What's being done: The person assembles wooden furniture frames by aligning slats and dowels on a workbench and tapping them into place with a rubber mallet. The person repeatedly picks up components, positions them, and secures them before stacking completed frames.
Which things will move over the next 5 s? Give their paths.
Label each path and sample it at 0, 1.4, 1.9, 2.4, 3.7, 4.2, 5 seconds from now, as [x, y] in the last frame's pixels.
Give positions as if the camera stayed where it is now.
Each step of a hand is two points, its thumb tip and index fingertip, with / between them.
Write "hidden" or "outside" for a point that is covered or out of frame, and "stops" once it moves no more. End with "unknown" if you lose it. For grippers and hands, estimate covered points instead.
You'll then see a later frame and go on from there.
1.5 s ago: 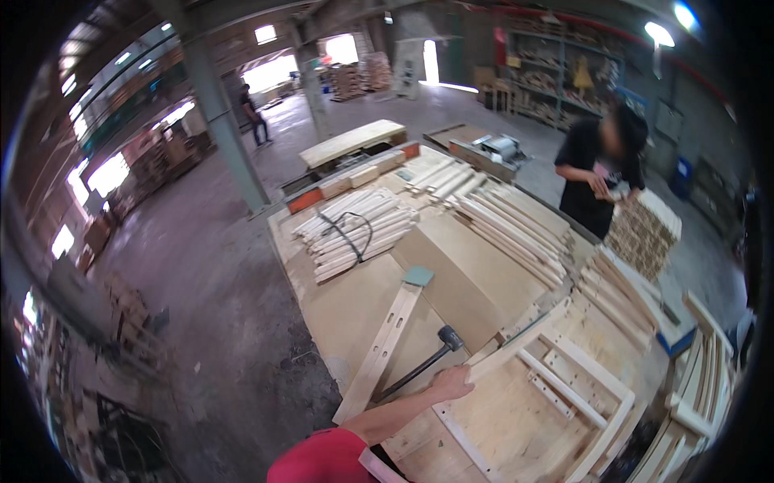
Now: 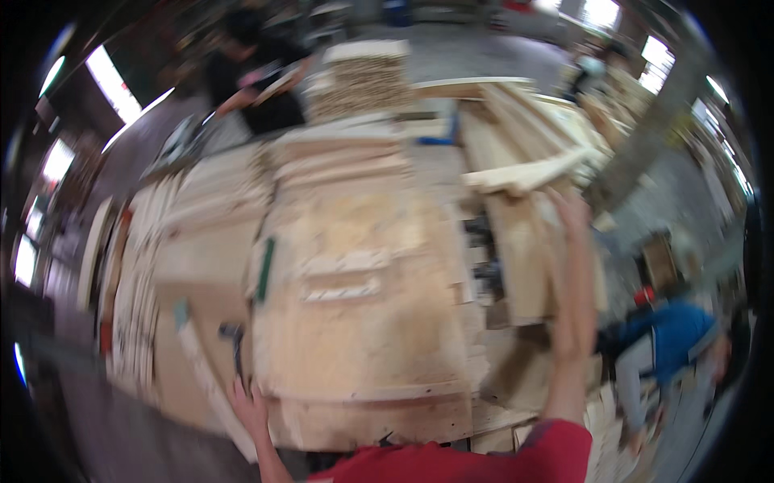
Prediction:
curved slotted wooden side rail: hidden [274, 297] [291, 270] [295, 261] [287, 271] [289, 263] [291, 286]
curved wooden side rail: hidden [451, 276] [450, 281] hidden [452, 277] [452, 277] [465, 287]
wide wooden slat with holes: hidden [353, 147] [353, 147] [342, 148] [351, 238] [363, 231] [362, 233]
left hand: [253, 381]/[236, 371] [268, 372]/[254, 350] [278, 326]/[267, 305] [278, 323]/[269, 302] [275, 325]/[264, 303] [282, 319]/[272, 298] [345, 263]/[335, 239]
right hand: [555, 192]/[565, 200] [435, 316]/[454, 311] [433, 318]/[455, 305] [345, 155]/[335, 144] [330, 237]/[333, 232] [337, 223]/[340, 219] [448, 317]/[469, 299]

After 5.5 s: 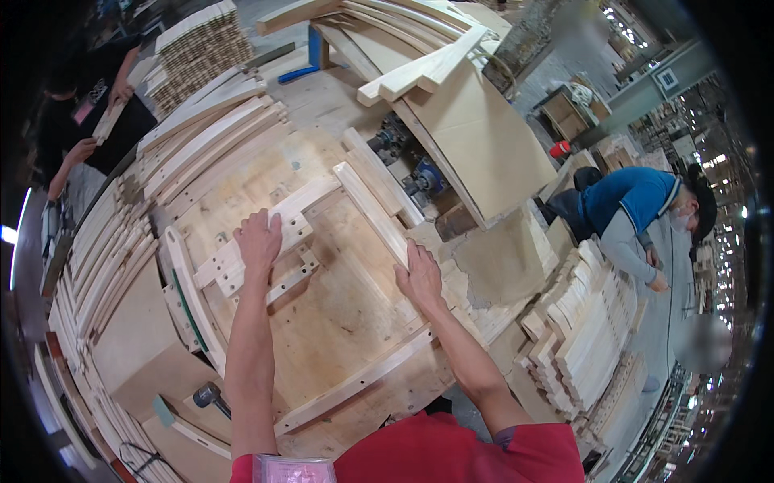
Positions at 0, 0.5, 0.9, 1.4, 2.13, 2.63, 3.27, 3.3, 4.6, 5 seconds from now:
curved slotted wooden side rail: [200, 308] [200, 308] [200, 308] [200, 308] [200, 308] [200, 308] [205, 321] [206, 322] [210, 328] [193, 339]
curved wooden side rail: [385, 229] [394, 248] [401, 263] [389, 266] [363, 280] [373, 281] stops
wide wooden slat with holes: [269, 229] [254, 238] stops
thin wooden cross rail: hidden hidden hidden [96, 344] [153, 345] [248, 341] [265, 290] [265, 292] [262, 308] [247, 305]
left hand: [281, 212]/[271, 209] [211, 437]/[193, 442] [203, 474]/[194, 482] [122, 389]/[113, 384] [177, 333]/[174, 319] [281, 381]/[271, 365] [233, 387]/[202, 377] [234, 387]/[203, 377] [235, 399]/[206, 389] [244, 397]/[216, 390]
right hand: [402, 267]/[412, 242] [402, 294]/[423, 265] [406, 299]/[429, 266] [422, 295]/[443, 264] [368, 327]/[371, 295] [246, 351]/[228, 337] [237, 316]/[241, 307] [237, 316]/[239, 307] [216, 346]/[207, 333] [334, 309]/[349, 277]

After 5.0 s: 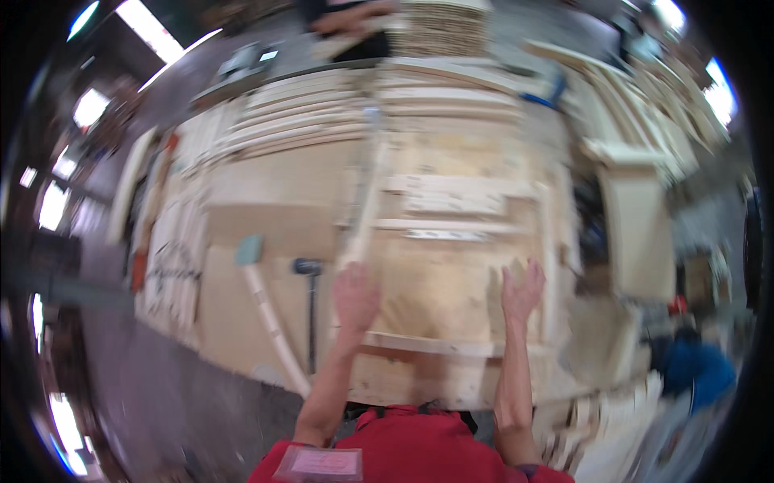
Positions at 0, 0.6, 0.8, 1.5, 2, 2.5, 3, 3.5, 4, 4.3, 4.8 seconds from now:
curved slotted wooden side rail: [365, 223] [381, 217] stops
curved wooden side rail: [549, 260] [551, 258] [553, 256] [545, 256] [553, 258] [542, 249] stops
thin wooden cross rail: [451, 226] [457, 229] [464, 230] [463, 228] [469, 226] [461, 228] stops
black rubber mallet: [311, 296] [311, 296] [311, 296] [311, 296] [311, 296] [311, 296] [311, 296] [311, 296] [325, 287] [316, 290] [323, 169]
left hand: [384, 285]/[369, 262] [516, 243]/[516, 227] [510, 240]/[509, 230] [505, 236]/[503, 226] [519, 226]/[518, 200] [514, 202]/[499, 177] [511, 202]/[495, 178] [428, 228]/[409, 203] [337, 288]/[327, 282] [325, 286]/[322, 283] [329, 184]/[339, 195]
right hand: [507, 272]/[534, 257] [541, 286]/[561, 274] [543, 286]/[564, 273] [533, 279]/[555, 269] [538, 285]/[559, 274] [530, 275]/[552, 265] [523, 278]/[546, 268] [492, 204]/[508, 187] [445, 181]/[458, 181] [443, 181]/[455, 183] [449, 179]/[457, 183]

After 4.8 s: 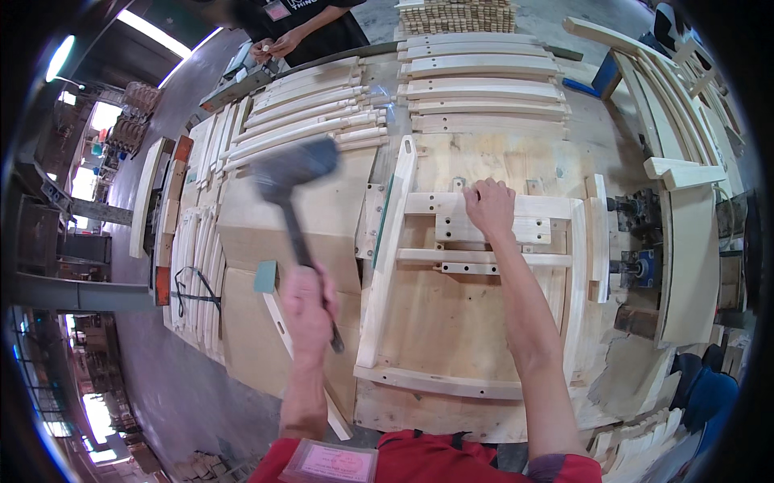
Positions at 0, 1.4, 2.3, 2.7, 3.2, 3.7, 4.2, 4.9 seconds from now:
curved slotted wooden side rail: [387, 248] [387, 248] [387, 248] [387, 248] [383, 255] [387, 264] [385, 253] [385, 253]
curved wooden side rail: [577, 280] [577, 280] [579, 294] [568, 290] [573, 290] [584, 302] [584, 294] [584, 276]
thin wooden cross rail: [484, 257] [475, 246] [489, 247] [489, 247] [490, 244] [496, 248] [486, 251] [486, 251]
black rubber mallet: [296, 217] [526, 144] [517, 216] [295, 326] [310, 345] stops
green square sanding pad: [266, 277] [266, 277] [266, 277] [266, 277] [266, 277] [266, 277] [292, 234] [376, 173]
left hand: [292, 272]/[312, 277] [518, 187]/[508, 194] [488, 261]/[474, 259] [308, 348]/[304, 351] [383, 325]/[364, 317] [348, 328]/[333, 318] [283, 254]/[277, 251] [384, 181]/[373, 184]
right hand: [466, 188]/[475, 192] [544, 256]/[560, 245] [558, 338]/[586, 324] [549, 325]/[580, 315] [553, 327]/[570, 317] [563, 336]/[580, 323] [567, 327]/[588, 318] [571, 316]/[588, 306]

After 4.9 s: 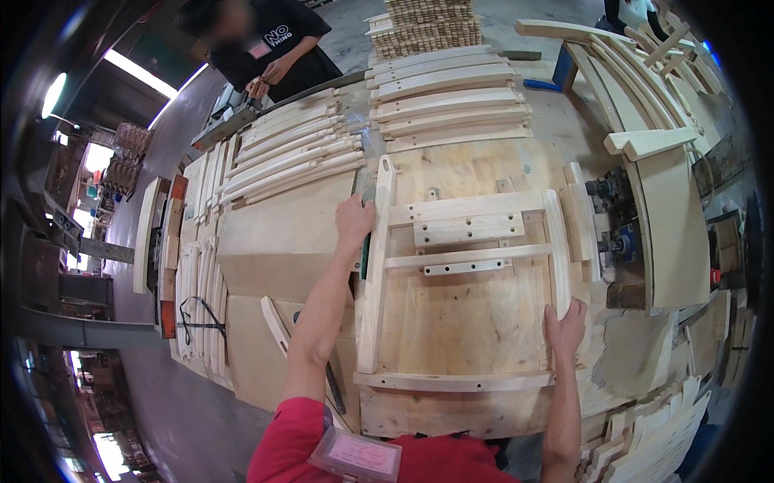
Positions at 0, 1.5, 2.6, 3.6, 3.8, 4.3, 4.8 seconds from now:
curved slotted wooden side rail: [377, 260] [377, 260] [381, 255] [580, 71] [602, 25] [627, 52] [580, 42]
curved wooden side rail: [561, 272] [540, 272] [568, 290] [673, 236] [666, 178] [681, 172] [657, 145]
wide wooden slat with holes: [467, 206] [448, 212] [474, 227] hidden [720, 119] [708, 121] [718, 149]
thin wooden cross rail: [468, 255] [468, 255] [474, 259] [687, 155] [684, 108] [690, 126] [702, 150]
green square sanding pad: [366, 196] hidden [343, 322] stops
curved slotted wooden side rail: [287, 348] [287, 348] [287, 348] [287, 348] [287, 348] [287, 348] [292, 365]
left hand: [372, 200]/[363, 204] [370, 201]/[365, 200] [383, 335]/[364, 324] [546, 146]/[547, 100] [552, 213]/[557, 173] [352, 364]/[331, 357] [323, 393]/[306, 387]
right hand: [552, 309]/[568, 299] [421, 216]/[433, 204] [553, 344]/[571, 335] [668, 269]/[669, 266] [670, 184]/[669, 187] [682, 177]/[677, 192] [661, 336]/[663, 320]

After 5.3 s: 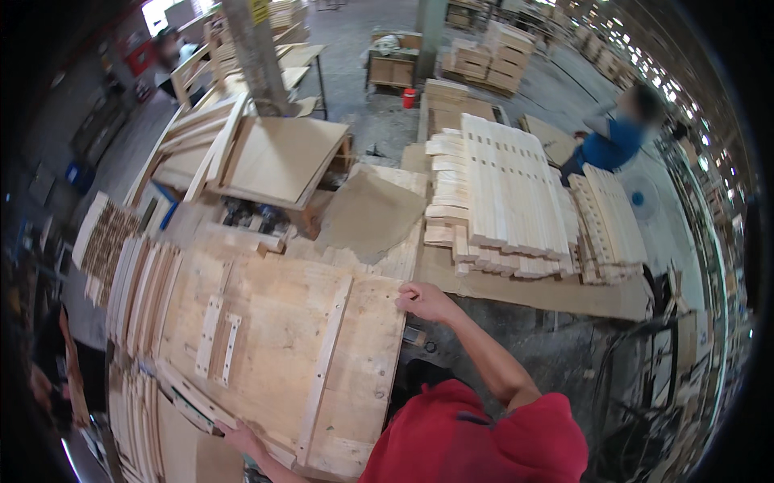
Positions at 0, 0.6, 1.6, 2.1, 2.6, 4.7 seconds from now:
left hand: [240, 421]/[215, 419] [281, 361]/[255, 363] [618, 241]/[613, 242] [607, 258]/[604, 260] [618, 263]/[611, 259] [616, 246]/[607, 240]
right hand: [394, 303]/[397, 292] [535, 295]/[535, 290] [628, 247]/[621, 254] [621, 266]/[612, 270] [620, 266]/[611, 259] [645, 240]/[656, 246]

